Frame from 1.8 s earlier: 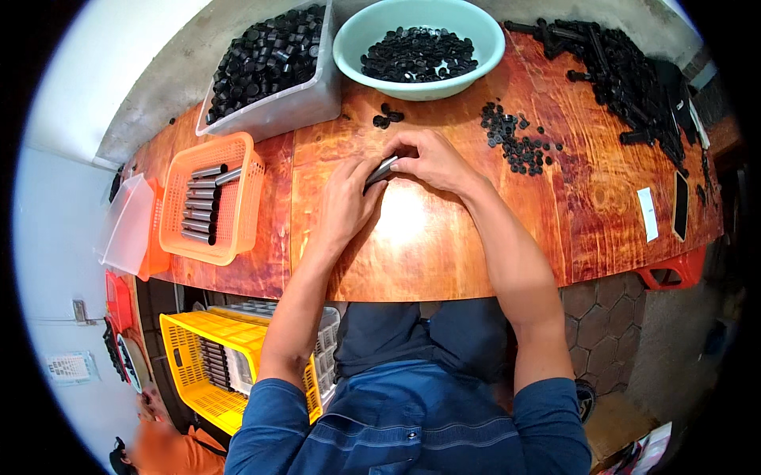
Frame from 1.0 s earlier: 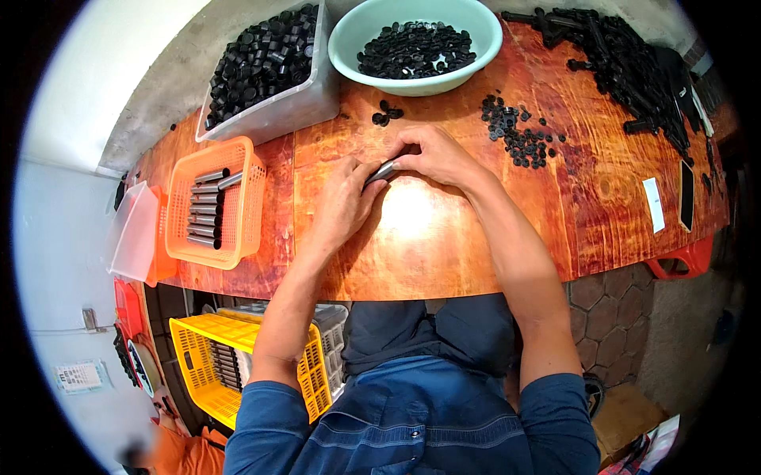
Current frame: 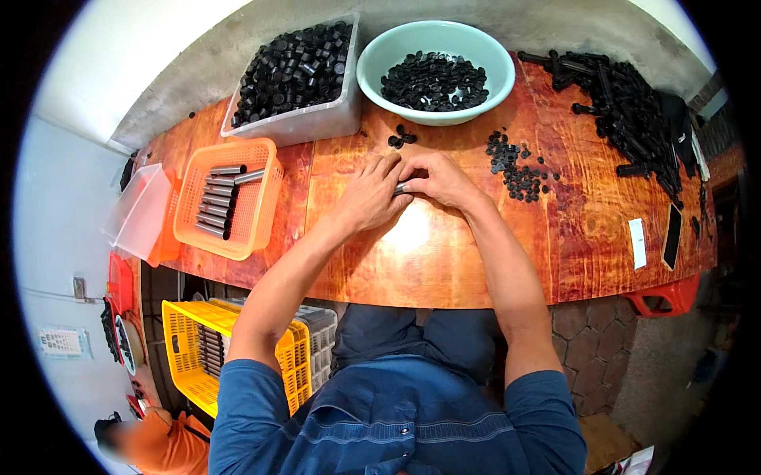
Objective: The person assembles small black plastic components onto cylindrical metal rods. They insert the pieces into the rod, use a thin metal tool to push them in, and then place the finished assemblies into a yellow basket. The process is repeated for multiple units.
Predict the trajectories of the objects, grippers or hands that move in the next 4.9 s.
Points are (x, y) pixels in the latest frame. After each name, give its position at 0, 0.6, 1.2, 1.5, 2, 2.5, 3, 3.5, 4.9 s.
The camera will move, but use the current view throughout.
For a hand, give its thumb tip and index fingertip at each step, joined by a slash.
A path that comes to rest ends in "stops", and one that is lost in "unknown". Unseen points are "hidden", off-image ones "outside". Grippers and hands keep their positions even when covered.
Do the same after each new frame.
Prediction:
gray metal tube with black fittings: (400, 188) (398, 195) (391, 190) (352, 209) (354, 214) (345, 216) (211, 193) (169, 285) (291, 342)
left hand: (409, 198)/(404, 162) (412, 198)/(408, 161) (392, 198)/(393, 173) (335, 184)/(358, 182) (340, 187)/(356, 185) (348, 201)/(350, 191) (200, 192)/(200, 184) (158, 286)/(156, 279) (279, 337)/(269, 337)
right hand: (405, 190)/(402, 186) (407, 193)/(410, 186) (403, 181)/(404, 177) (405, 176)/(406, 171) (409, 177)/(410, 171) (412, 178)/(412, 170) (421, 175)/(419, 168) (431, 166)/(428, 159) (444, 144)/(446, 142)

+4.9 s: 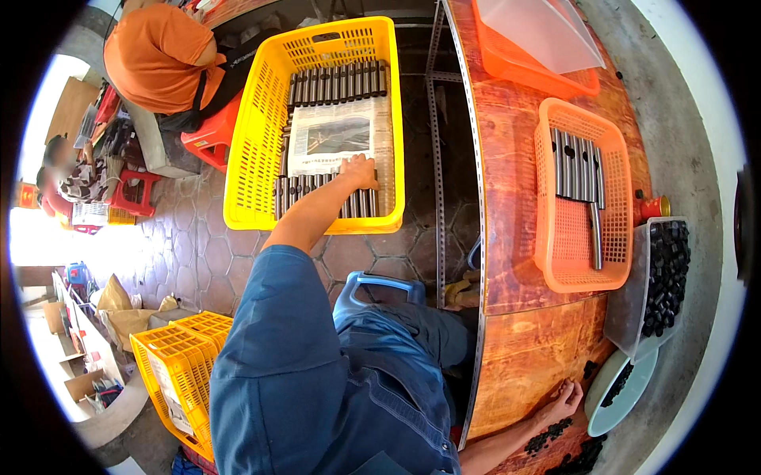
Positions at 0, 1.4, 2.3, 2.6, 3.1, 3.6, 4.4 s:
gray metal tube with side hole: (596, 236) (587, 234) (569, 368) (569, 368) (564, 373) (544, 385) (547, 378)
left hand: (377, 186)/(369, 167) (587, 219)/(595, 223) (575, 363)/(566, 366) (572, 366)/(569, 364) (554, 378)/(563, 370) (556, 385)/(550, 384) (560, 370)/(555, 375)
right hand: (574, 384)/(574, 381) (560, 373)/(564, 370) (563, 376)/(565, 372) (559, 379)/(563, 374) (564, 387)/(572, 380) (569, 393)/(574, 387) outside

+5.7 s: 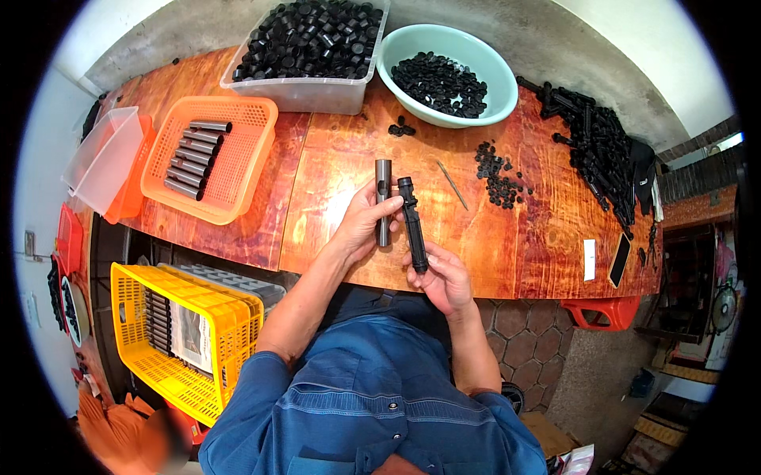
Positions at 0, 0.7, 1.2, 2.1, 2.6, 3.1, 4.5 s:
gray metal tube with side hole: (383, 203) (352, 178) (359, 175) (365, 171) (368, 169) (365, 169) (449, 202)
long black plastic insert: (413, 224) (406, 241) (402, 240) (401, 243) (401, 241) (403, 233) (411, 272)
left hand: (403, 199)/(399, 185) (334, 162)/(354, 162) (340, 156)/(360, 156) (350, 153)/(371, 149) (354, 152)/(376, 145) (365, 173)/(392, 181) (431, 234)/(446, 233)
right hand: (433, 253)/(411, 242) (419, 267)/(419, 253) (414, 266)/(415, 250) (410, 269)/(412, 254) (409, 267)/(412, 252) (408, 254)/(412, 243) (456, 195)/(439, 195)

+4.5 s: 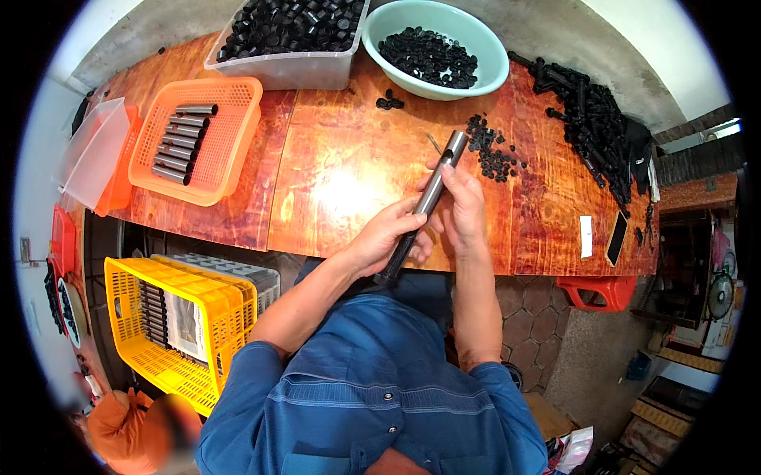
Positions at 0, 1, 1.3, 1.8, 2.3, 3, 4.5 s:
gray metal tube with side hole: (440, 175) (445, 177) (446, 177) (445, 181) (439, 184) (385, 147) (368, 168)
long black plastic insert: (402, 247) (405, 249) (406, 248) (401, 251) (398, 252) (413, 218) (406, 230)
left hand: (422, 207)/(437, 207) (416, 223)/(435, 216) (417, 221)/(435, 217) (413, 209)/(431, 220) (412, 207)/(430, 224) (389, 183)/(406, 179) (333, 134)/(361, 137)
right hand: (447, 166)/(429, 168) (454, 168)/(435, 166) (453, 169)/(435, 166) (454, 174)/(434, 171) (446, 176)/(427, 173) (423, 222)/(425, 201) (455, 247)/(455, 217)

